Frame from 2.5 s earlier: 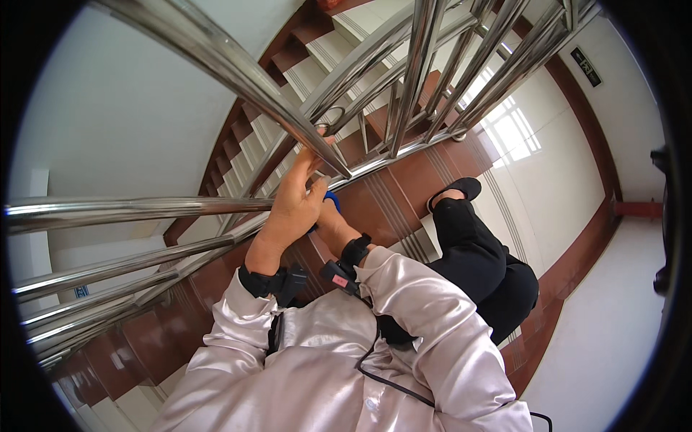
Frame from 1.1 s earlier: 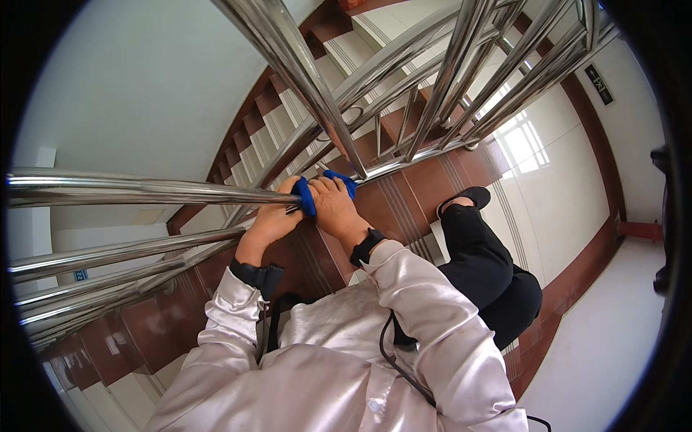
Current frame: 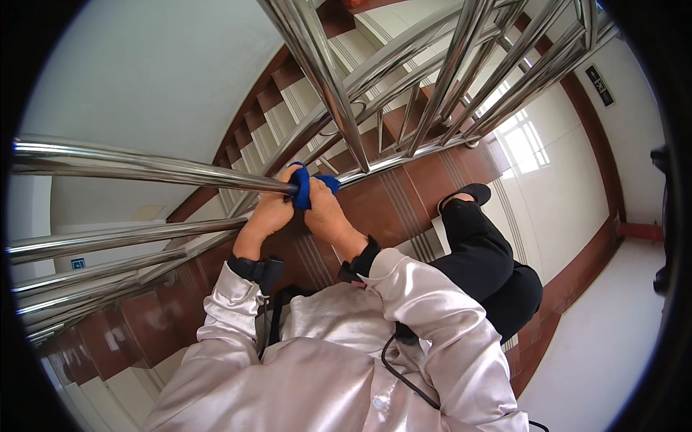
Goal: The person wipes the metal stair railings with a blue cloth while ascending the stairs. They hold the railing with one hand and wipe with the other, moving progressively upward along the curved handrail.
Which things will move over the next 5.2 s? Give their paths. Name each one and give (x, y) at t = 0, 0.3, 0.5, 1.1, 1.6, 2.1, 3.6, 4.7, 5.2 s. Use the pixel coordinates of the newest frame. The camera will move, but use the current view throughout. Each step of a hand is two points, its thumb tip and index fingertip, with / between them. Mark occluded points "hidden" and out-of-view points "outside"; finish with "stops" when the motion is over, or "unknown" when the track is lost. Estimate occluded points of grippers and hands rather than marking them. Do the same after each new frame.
blue cloth: (307, 185) (307, 193) (327, 196) (332, 199) (312, 194) (320, 178) (337, 186) (383, 157) (374, 180)
left hand: (291, 196)/(300, 166) (297, 196)/(305, 166) (297, 197)/(301, 169) (298, 197)/(300, 171) (288, 198)/(291, 174) (271, 175)/(269, 152) (329, 209)/(327, 181) (365, 97)/(354, 125) (363, 98)/(353, 126)
right hand: (310, 204)/(304, 180) (307, 206)/(314, 186) (322, 205)/(324, 199) (331, 199)/(331, 192) (310, 212)/(310, 200) (315, 192)/(300, 183) (336, 194)/(333, 186) (374, 171)/(372, 164) (374, 171)/(366, 178)

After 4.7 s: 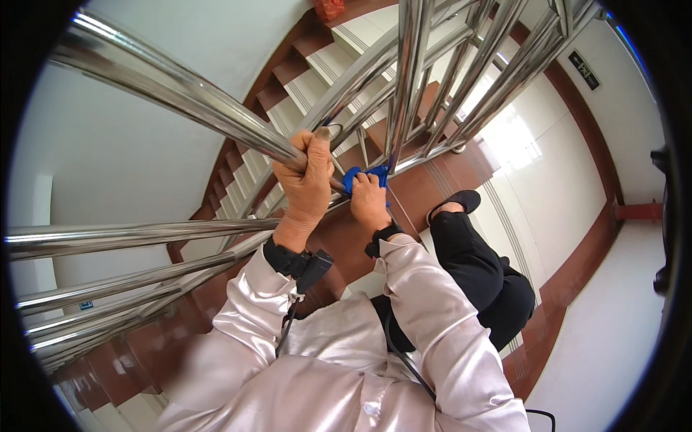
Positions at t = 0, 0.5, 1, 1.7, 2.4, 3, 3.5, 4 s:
blue cloth: (363, 176) (357, 199) (363, 186) (357, 177) (306, 136) (345, 131) (318, 158) (217, 96)
left hand: (323, 130)/(315, 160) (320, 131)/(314, 161) (315, 135)/(311, 161) (333, 135)/(327, 152) (253, 165)/(254, 138) (250, 162)/(269, 141) (251, 165)/(275, 141) (231, 162)/(249, 145)
right hand: (356, 190)/(354, 184) (356, 190)/(349, 198) (383, 174)/(364, 176) (343, 196)/(347, 179) (292, 162)/(290, 113) (342, 178)/(345, 129) (305, 181)/(313, 141) (175, 114)/(211, 15)

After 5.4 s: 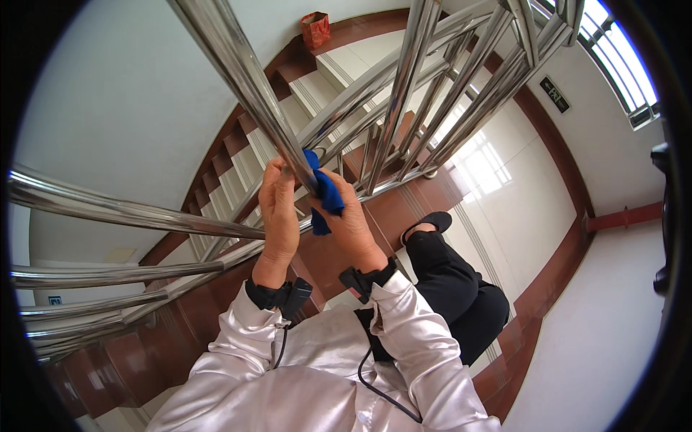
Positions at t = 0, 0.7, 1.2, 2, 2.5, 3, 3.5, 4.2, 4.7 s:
blue cloth: (324, 193) (396, 119) (375, 133) (365, 186) (365, 195) (383, 195) (373, 192) (370, 182) (368, 181)
left hand: (288, 167)/(301, 163) (286, 170)/(314, 167) (286, 175)/(301, 166) (395, 137)/(388, 134) (390, 135)/(378, 151) stops
right hand: (314, 205)/(323, 169) (375, 158)/(434, 96) (367, 139)/(389, 117) (357, 194)/(376, 178) (364, 201)/(382, 192) (398, 186)/(387, 184) (360, 192)/(363, 193) (343, 181)/(352, 192) (367, 173)/(361, 186)

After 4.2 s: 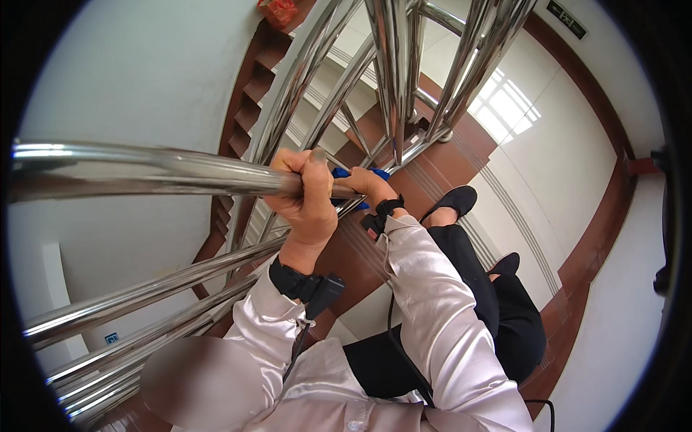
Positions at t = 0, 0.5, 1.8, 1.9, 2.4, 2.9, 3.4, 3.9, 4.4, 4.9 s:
blue cloth: (361, 173) (356, 175) (350, 220) (340, 227) (339, 230) (363, 191) (349, 222) (316, 199) (309, 178) hidden
left hand: (314, 154)/(303, 177) (318, 151)/(310, 176) (320, 153)/(315, 174) (323, 148)/(322, 172) (337, 174)/(333, 163) (319, 179)/(341, 165) (325, 191)/(322, 151) (181, 339)/(137, 340) (109, 263)/(110, 269) (129, 254)/(112, 259)
right hand: (326, 183)/(345, 188) (350, 168)/(352, 180) (334, 201)/(325, 208) (312, 211)/(308, 216) (337, 210)/(333, 204) (365, 188)/(371, 173) (334, 185)/(339, 158) (305, 233)/(330, 155) (309, 188)/(335, 150) unknown

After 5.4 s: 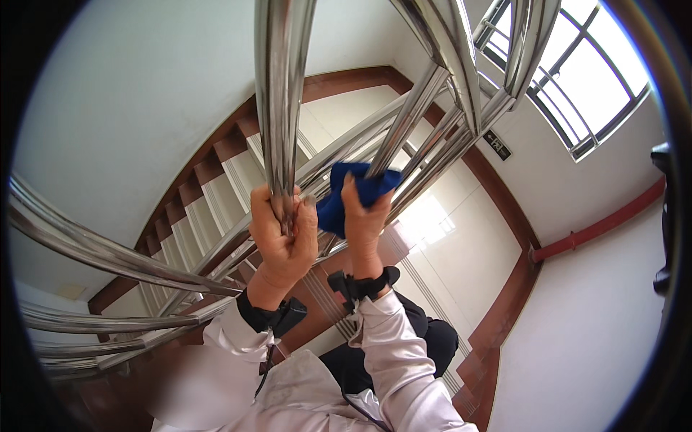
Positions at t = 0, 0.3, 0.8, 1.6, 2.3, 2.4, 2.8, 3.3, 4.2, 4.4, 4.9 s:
blue cloth: (353, 194) (338, 222) (493, 145) (458, 118) (461, 130) (459, 132) (448, 127) (433, 146) (404, 151) (384, 178) (368, 197)
left hand: (307, 199)/(291, 192) (305, 198)/(287, 192) (304, 200)/(289, 193) (380, 214)/(364, 172) (397, 140)/(387, 149) (394, 142)/(382, 148) (379, 148)/(371, 147) (379, 148)/(370, 145) (383, 152)/(374, 140) stops
right hand: (345, 177)/(362, 173) (329, 221)/(344, 210) (475, 159)/(498, 137) (478, 69)/(457, 80) (485, 108)/(471, 107) (482, 108)/(471, 109) (460, 111)/(471, 119) (430, 132)/(438, 136) (409, 127)/(416, 128) (379, 165)/(391, 162) (367, 188)/(376, 183)

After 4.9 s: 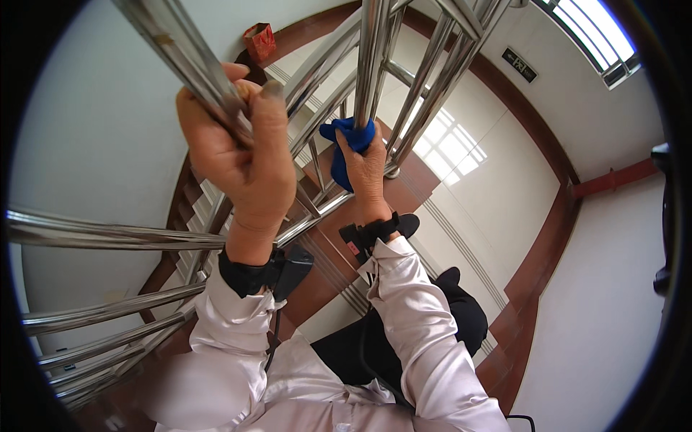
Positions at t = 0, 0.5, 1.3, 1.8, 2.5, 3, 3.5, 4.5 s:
blue cloth: (346, 144) (346, 171) (340, 200) (341, 213) (328, 218) (332, 177) (332, 192) (337, 198)
left hand: (273, 86)/(244, 75) (312, 169)/(307, 191) (308, 176)/(301, 195) stops
right hand: (341, 133)/(355, 124) (340, 165)/(350, 161) (329, 205)/(348, 200) (340, 220)/(340, 209) (330, 211)/(329, 211) (317, 203)/(308, 193) (327, 204)/(326, 205) (319, 217)/(314, 200)

